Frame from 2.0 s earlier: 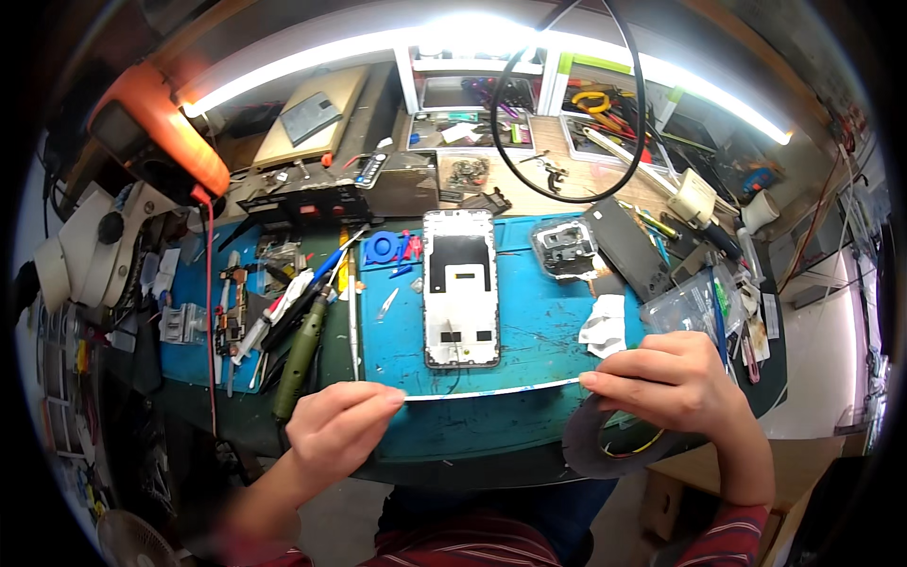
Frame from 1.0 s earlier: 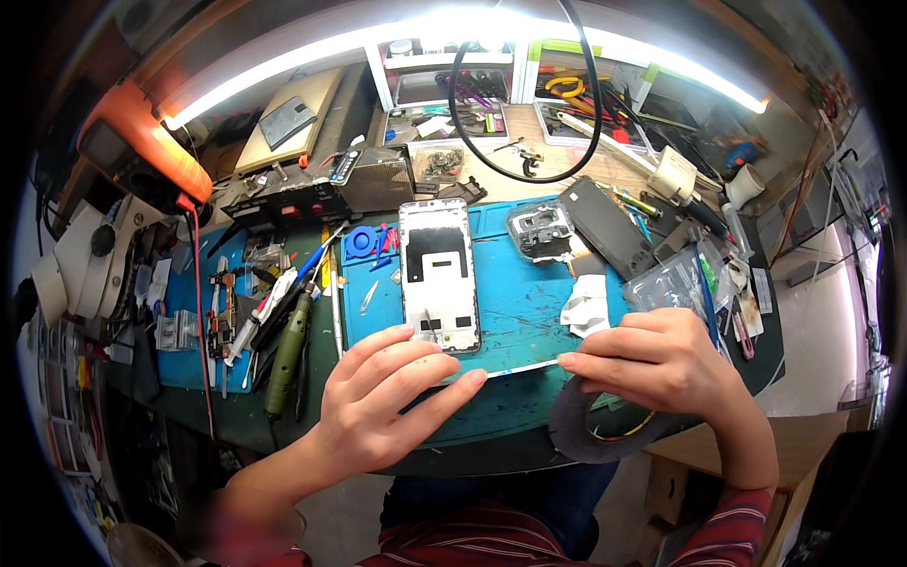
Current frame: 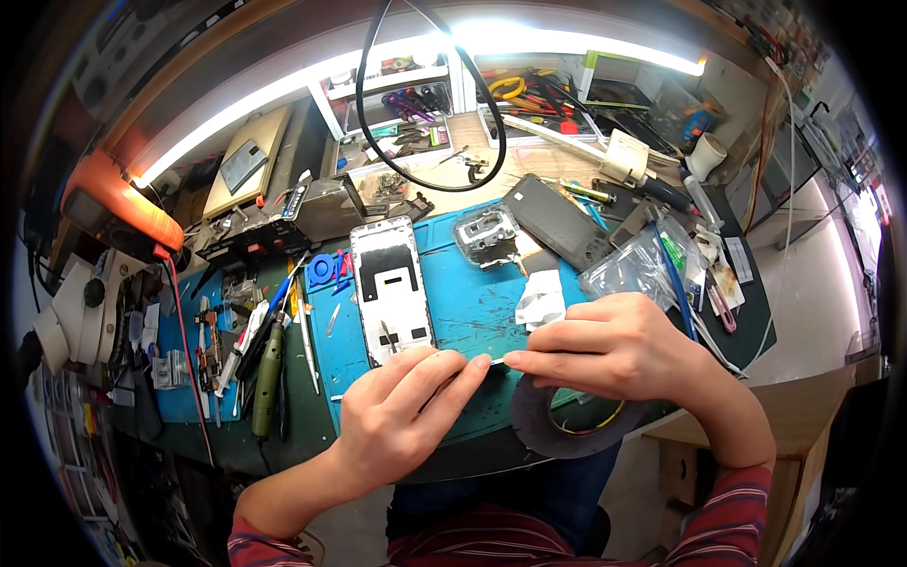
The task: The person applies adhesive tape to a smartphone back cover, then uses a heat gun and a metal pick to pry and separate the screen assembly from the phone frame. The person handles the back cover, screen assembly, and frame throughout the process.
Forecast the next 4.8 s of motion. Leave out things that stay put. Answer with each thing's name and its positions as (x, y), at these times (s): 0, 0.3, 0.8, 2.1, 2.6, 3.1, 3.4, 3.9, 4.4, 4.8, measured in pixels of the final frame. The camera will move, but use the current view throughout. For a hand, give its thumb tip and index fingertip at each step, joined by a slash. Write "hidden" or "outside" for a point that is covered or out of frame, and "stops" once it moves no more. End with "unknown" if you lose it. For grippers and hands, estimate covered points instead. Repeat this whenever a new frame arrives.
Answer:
phone screen assembly with flex cable: (422, 386) (422, 386) (433, 378) (377, 414) (382, 412) (383, 410) (390, 403) (388, 406) (376, 413) (366, 423)
black adhesive tape roll: (577, 404) (578, 405) (587, 408) (500, 453) (500, 454) (503, 450) (499, 448) (492, 444) (484, 440) (457, 447)
left hand: (446, 393)/(477, 358) (451, 391)/(485, 355) (489, 368)/(499, 340) (350, 399)/(322, 357) (352, 391)/(334, 373) (353, 393)/(332, 374) (353, 391)/(333, 376) (352, 394)/(333, 379) (346, 389)/(326, 375) (342, 394)/(333, 388)
right hand: (551, 378)/(518, 359) (548, 379)/(517, 357) (543, 386)/(528, 348) (492, 430)/(434, 400) (483, 431)/(429, 401) (489, 426)/(435, 397) unknown

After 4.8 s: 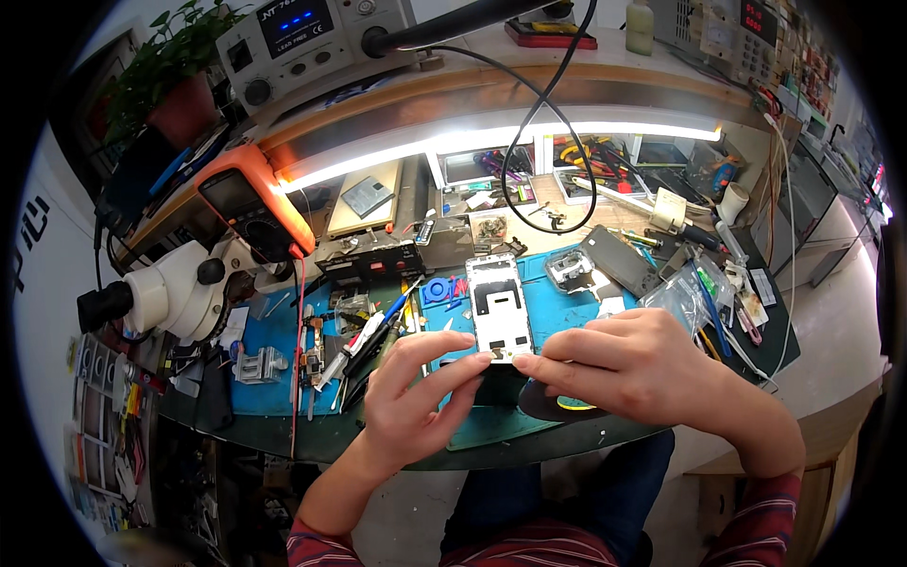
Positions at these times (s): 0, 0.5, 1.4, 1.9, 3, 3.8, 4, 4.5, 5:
phone screen assembly with flex cable: (500, 386) (500, 386) (497, 372) (506, 382) (517, 389) stops
black adhesive tape roll: (570, 397) (567, 400) (607, 385) (633, 393) (622, 399) stops
left hand: (473, 372)/(482, 355) (486, 373)/(497, 358) (480, 344)/(494, 298) (448, 369)/(432, 333) (453, 397)/(449, 379) (453, 399)/(448, 379) (453, 399)/(448, 379) (449, 400)/(449, 376) (445, 397)/(443, 381)
right hand: (565, 386)/(529, 362) (556, 385)/(523, 361) (598, 388)/(577, 336) (629, 375)/(603, 367) (613, 379)/(590, 366) (623, 380)/(589, 367) (624, 380)/(589, 368) (626, 384)/(589, 368) (619, 388)/(583, 372)

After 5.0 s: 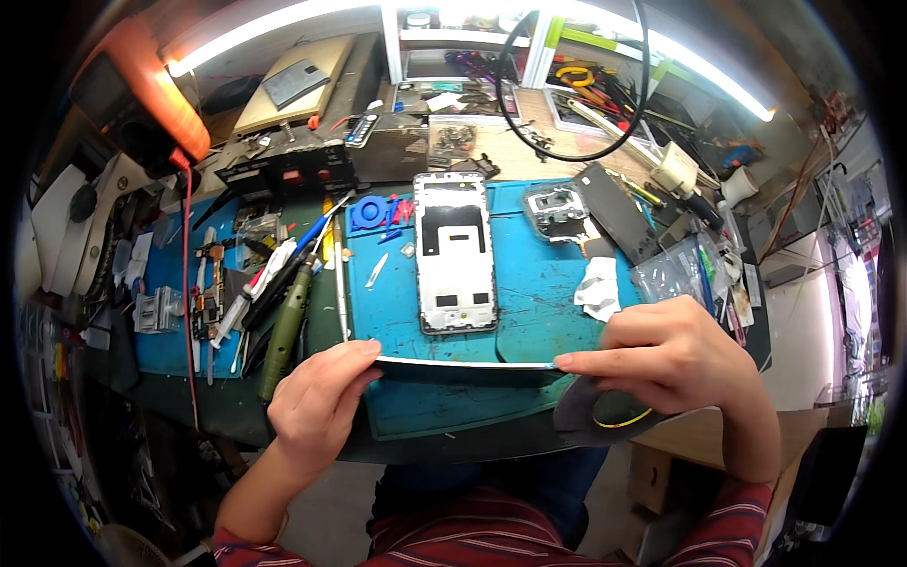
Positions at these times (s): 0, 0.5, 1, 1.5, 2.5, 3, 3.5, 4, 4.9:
left hand: (373, 367)/(370, 351) (370, 367)/(366, 348) (369, 367)/(365, 348) (368, 366)/(366, 347) (390, 371)/(428, 357) (430, 373)/(473, 358) (427, 373)/(474, 355) (446, 368)/(470, 348) (476, 378)/(521, 359)

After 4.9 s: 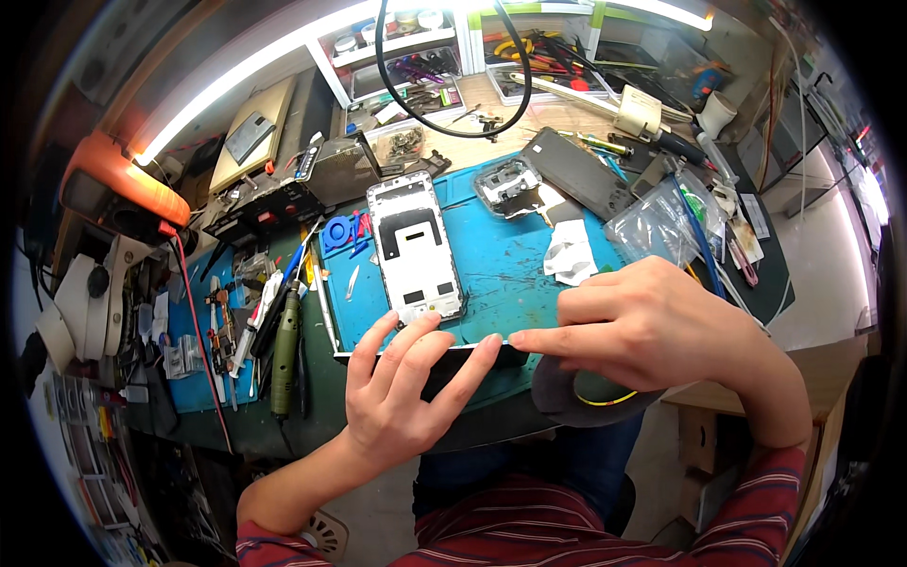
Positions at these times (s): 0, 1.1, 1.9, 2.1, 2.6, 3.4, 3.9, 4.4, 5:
black adhesive tape roll: (598, 378) (606, 374) (638, 359) (624, 340) (612, 339) (598, 368) (598, 368) (598, 368) (610, 357)
small pink-handled snips: (741, 261) (741, 261) (741, 261) (741, 261) (741, 261) (741, 261) (753, 263) (762, 264) (641, 386)
left hand: (453, 366)/(490, 340) (462, 364)/(504, 337) (468, 360)/(500, 331) (466, 360)/(500, 334) (463, 375)/(487, 352) (460, 405)/(462, 402) (465, 408)/(465, 412) (470, 406)/(435, 360) (453, 417)/(416, 353)
right hand: (577, 360)/(536, 343) (573, 363)/(542, 335) (612, 351)/(619, 307) (607, 332)/(613, 289) (625, 357)/(627, 328) (685, 341)/(689, 328) (748, 258)/(752, 250) (763, 262)/(768, 256) (624, 419)/(626, 380)

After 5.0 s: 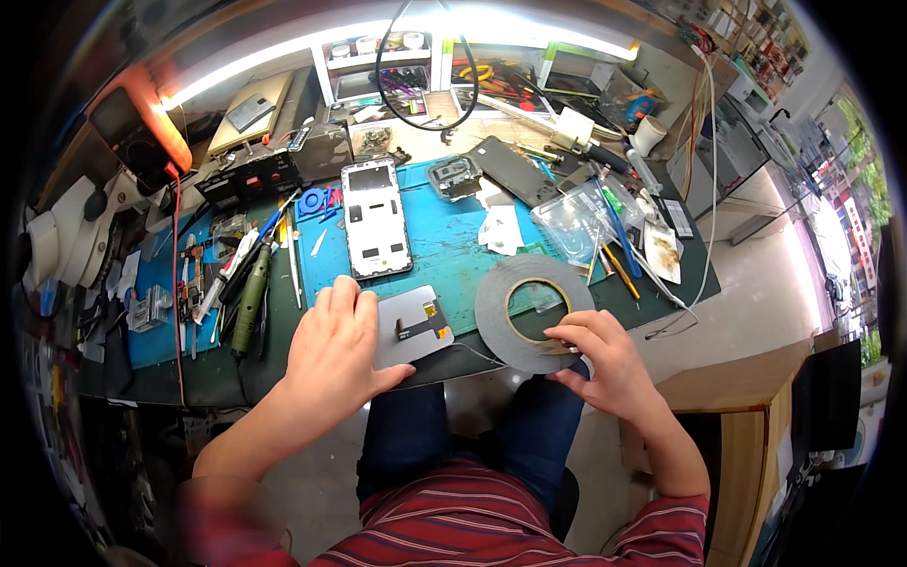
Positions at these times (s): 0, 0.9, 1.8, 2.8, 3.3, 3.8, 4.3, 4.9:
phone screen assembly with flex cable: (397, 329) (403, 323) (384, 319) (377, 332) (377, 332) (377, 332) (381, 331) (404, 353)
black adhesive tape roll: (536, 312) (531, 300) (529, 304) (528, 468) (528, 410) (509, 345) hidden hidden
small pink-handled snips: (567, 344) (474, 342) (512, 328) (602, 438) (585, 414) (569, 390) (551, 365) (673, 266)
left hand: (397, 370)/(369, 306) (404, 367)/(375, 295) (387, 366)/(356, 293) (529, 447)/(556, 414) (480, 424)/(477, 396) (372, 378)/(333, 324) (354, 388)/(347, 308) (404, 405)/(362, 316)
right hand: (554, 378)/(552, 336) (481, 359)/(511, 345) (509, 361)/(524, 324) (565, 437)/(563, 430) (573, 401)/(564, 400) (538, 325)/(533, 321) (539, 368)/(536, 357) (565, 343)/(563, 311)

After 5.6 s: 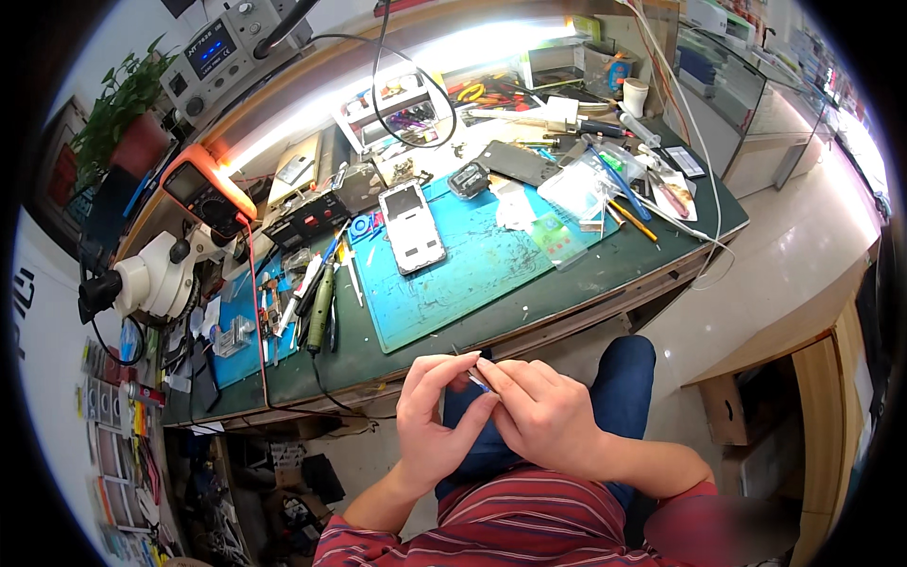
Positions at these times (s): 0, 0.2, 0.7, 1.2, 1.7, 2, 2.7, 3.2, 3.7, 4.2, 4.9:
phone screen assembly with flex cable: (478, 380) (476, 383) (481, 385) (505, 411) (509, 394) (526, 377) (530, 387) (526, 393) (526, 407) (530, 371) (531, 391)
left hand: (494, 397)/(474, 357) (487, 392)/(474, 358) (469, 378)/(477, 367) (485, 404)/(490, 384) (448, 383)/(449, 362) (454, 393)/(461, 376) (504, 372)/(503, 332) (497, 379)/(503, 344) (500, 400)/(516, 368) (486, 389)/(491, 359) (509, 402)/(548, 355)
right hand: (496, 399)/(486, 360) (499, 397)/(489, 358) (504, 395)/(494, 362) (509, 419)/(511, 412) (554, 396)/(539, 374) (568, 357)/(555, 350) (543, 370)/(538, 353) (532, 382)/(524, 368) (531, 400)/(520, 381) (566, 358)/(554, 349) (542, 383)/(534, 380)

